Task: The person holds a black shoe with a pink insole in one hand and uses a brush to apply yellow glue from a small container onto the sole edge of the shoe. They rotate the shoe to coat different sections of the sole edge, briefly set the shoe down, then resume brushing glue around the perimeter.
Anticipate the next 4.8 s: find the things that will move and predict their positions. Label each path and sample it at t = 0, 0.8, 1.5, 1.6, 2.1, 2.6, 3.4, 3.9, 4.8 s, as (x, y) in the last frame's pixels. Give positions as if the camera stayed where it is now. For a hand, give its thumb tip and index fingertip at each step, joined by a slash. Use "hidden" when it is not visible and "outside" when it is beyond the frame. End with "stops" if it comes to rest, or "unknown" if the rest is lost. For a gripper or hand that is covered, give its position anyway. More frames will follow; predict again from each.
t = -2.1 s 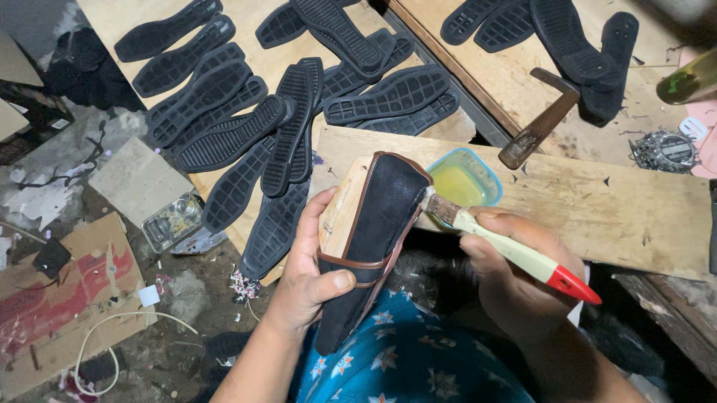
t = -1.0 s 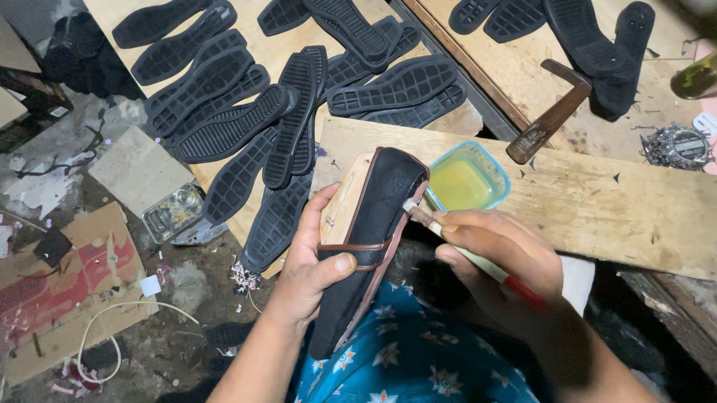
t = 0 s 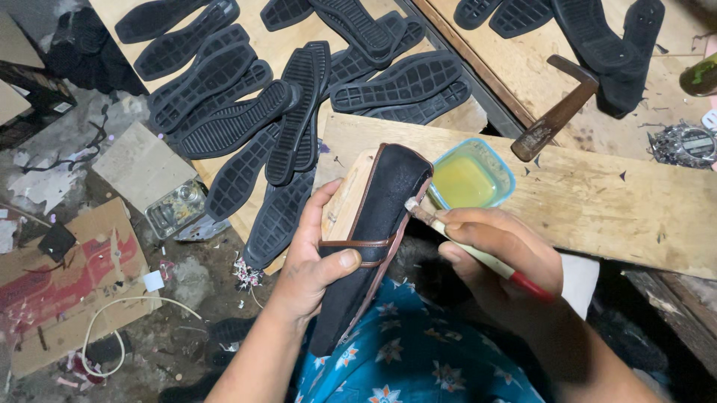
black shoe with pink insole and brown trim: (366, 240) (370, 221) (382, 195) (382, 196) (360, 168) (365, 163) (360, 164) (344, 166) (385, 195)
cream brush with red tip: (479, 253) (444, 263) (476, 228) (481, 223) (475, 275) (448, 278) (452, 284) (472, 282) (443, 298)
left hand: (354, 256)/(345, 181) (349, 185)/(371, 153) (356, 147)/(393, 112) (354, 149)/(394, 115) (315, 124)/(362, 95) (318, 124)/(360, 101) (314, 125)/(355, 104) (300, 117)/(351, 95) (359, 154)/(390, 131)
right hand: (447, 253)/(456, 230) (423, 275)/(415, 261) (446, 233)/(444, 215) (454, 220)/(459, 201) (453, 276)/(456, 253) (437, 286)/(429, 264) (445, 287)/(428, 274) (459, 291)/(454, 273) (428, 302)/(421, 287)

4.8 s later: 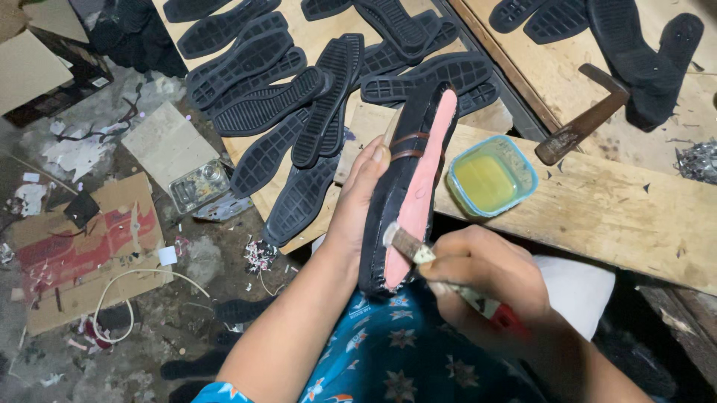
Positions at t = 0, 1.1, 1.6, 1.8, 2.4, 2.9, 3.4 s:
black shoe with pink insole and brown trim: (406, 185) (351, 224) (376, 249) (383, 242) outside outside outside
cream brush with red tip: (457, 282) (550, 200) (557, 202) stops
left hand: (385, 142)/(416, 124) (340, 211)/(382, 217) (354, 239)/(391, 259) (359, 233)/(404, 261) (366, 227)/(365, 228) (375, 249)/(370, 242) (381, 224)/(378, 219)
right hand: (440, 289)/(435, 272) (542, 198)/(577, 181) (469, 309)/(466, 217) (474, 322)/(461, 235) (694, 118)/outside outside outside

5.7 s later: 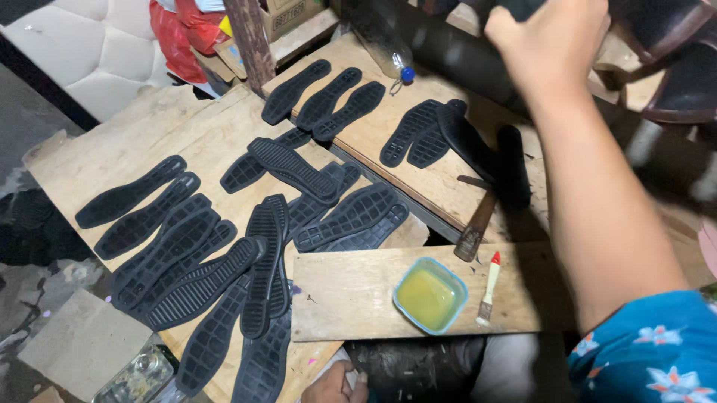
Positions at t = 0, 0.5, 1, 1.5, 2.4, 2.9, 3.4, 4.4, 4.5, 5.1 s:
black shoe with pink insole and brown trim: (520, 8) outside outside (341, 398) (371, 398) (389, 392) (392, 395) (386, 399) stops
cream brush with red tip: (490, 289) (490, 289) (478, 268) (483, 260) (515, 293) (504, 357) (511, 342) (495, 365) (491, 369) (490, 388)
left hand: (359, 378)/(350, 370) (305, 397)/(360, 373) outside/(351, 373) (292, 396)/(350, 358) (335, 392)/(386, 362) outside/(381, 348) outside/(367, 341) outside/(363, 337) outside/(362, 337) outside/(362, 338)
right hand: (511, 36)/outside (450, 391)/(418, 337) (466, 279)/(498, 255) (466, 272)/(467, 272) (496, 295)/(486, 293) (473, 346)/(474, 328) (478, 335)/(481, 313) (459, 362)/(461, 334) (458, 366)/(459, 337) (457, 388)/(456, 357)

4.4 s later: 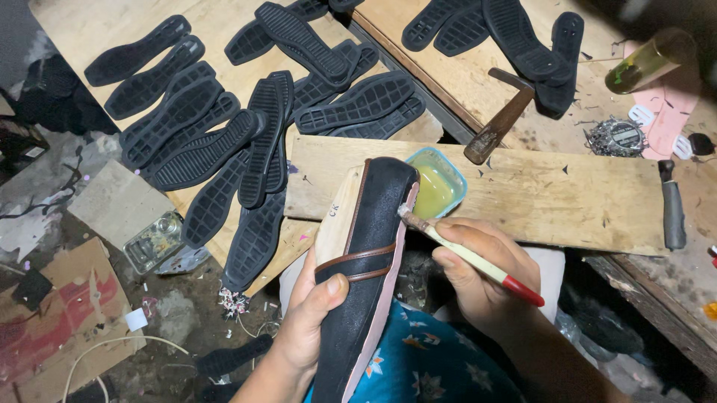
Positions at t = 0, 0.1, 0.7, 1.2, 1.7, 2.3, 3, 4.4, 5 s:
black shoe with pink insole and brown trim: (361, 274) (360, 272) (358, 273) (359, 271) (356, 268) (340, 263) (365, 254) stops
cream brush with red tip: (472, 257) (468, 261) (460, 275) (463, 276) (447, 304) (454, 171) (483, 249) (457, 276) (471, 255)
left hand: (340, 277)/(351, 222) (339, 277)/(350, 222) (335, 273)/(350, 224) (335, 273)/(351, 221) (333, 271)/(346, 217) (302, 254)/(351, 246) (343, 255)/(359, 212) (342, 249)/(355, 218) (345, 250)/(358, 219)
right hand: (438, 253)/(446, 227) (436, 257)/(444, 231) (430, 275)/(435, 247) (435, 273)/(439, 248) (417, 296)/(421, 271) (443, 182)/(451, 171) (450, 243)/(449, 227) (425, 274)/(431, 249) (439, 264)/(439, 243)

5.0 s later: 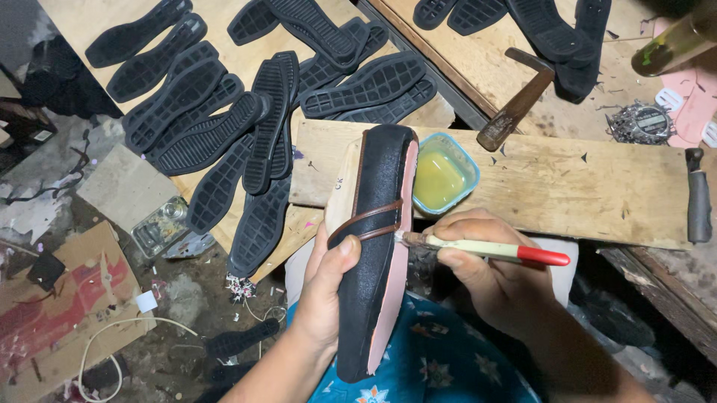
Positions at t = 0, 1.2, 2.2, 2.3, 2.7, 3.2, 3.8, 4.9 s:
black shoe with pink insole and brown trim: (373, 246) (364, 238) (354, 215) (361, 212) (369, 208) (375, 212) (370, 209) (365, 211)
cream brush with red tip: (483, 247) (461, 293) (499, 201) (517, 202) (487, 240) (499, 229) (490, 252) (481, 258)
left hand: (350, 239)/(364, 207) (346, 241)/(351, 205) (329, 221)/(362, 197) (342, 223)/(364, 192) (361, 231)/(361, 183) (365, 237)/(363, 181) (365, 230)/(359, 180) (361, 226)/(352, 179)
right hand: (447, 255)/(448, 234) (425, 287)/(432, 267) (477, 209)/(470, 205) (491, 210)/(477, 200) (454, 239)/(449, 229) (464, 233)/(463, 212) (454, 253)/(454, 230) (447, 256)/(448, 233)

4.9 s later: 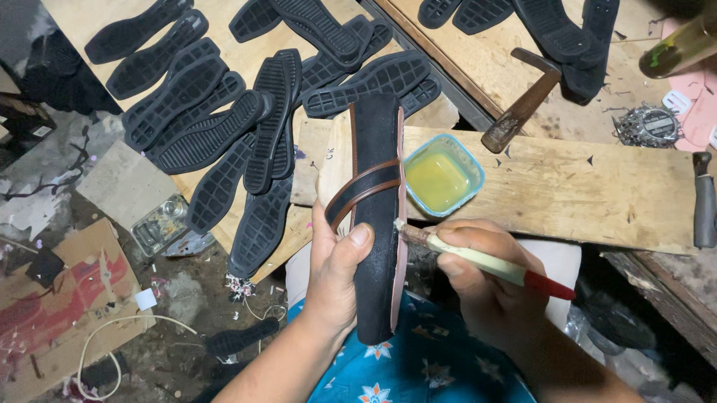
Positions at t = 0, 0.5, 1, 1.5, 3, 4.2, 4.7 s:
black shoe with pink insole and brown trim: (367, 213) (364, 211) (362, 212) (359, 209) (353, 199) (363, 249) (310, 254)
cream brush with red tip: (485, 262) (478, 278) (476, 292) (478, 331) (463, 330) (527, 183) (498, 176)
left hand: (364, 228)/(355, 180) (361, 221)/(350, 178) (355, 214)/(346, 177) (347, 199)/(349, 179) (341, 182)/(347, 172) (319, 286)/(349, 204) (350, 307)/(342, 247)
right hand: (450, 259)/(451, 236) (443, 278)/(443, 252) (441, 291)/(444, 263) (434, 326)/(437, 298) (427, 314)/(428, 293) (463, 254)/(533, 152) (478, 190)/(472, 172)

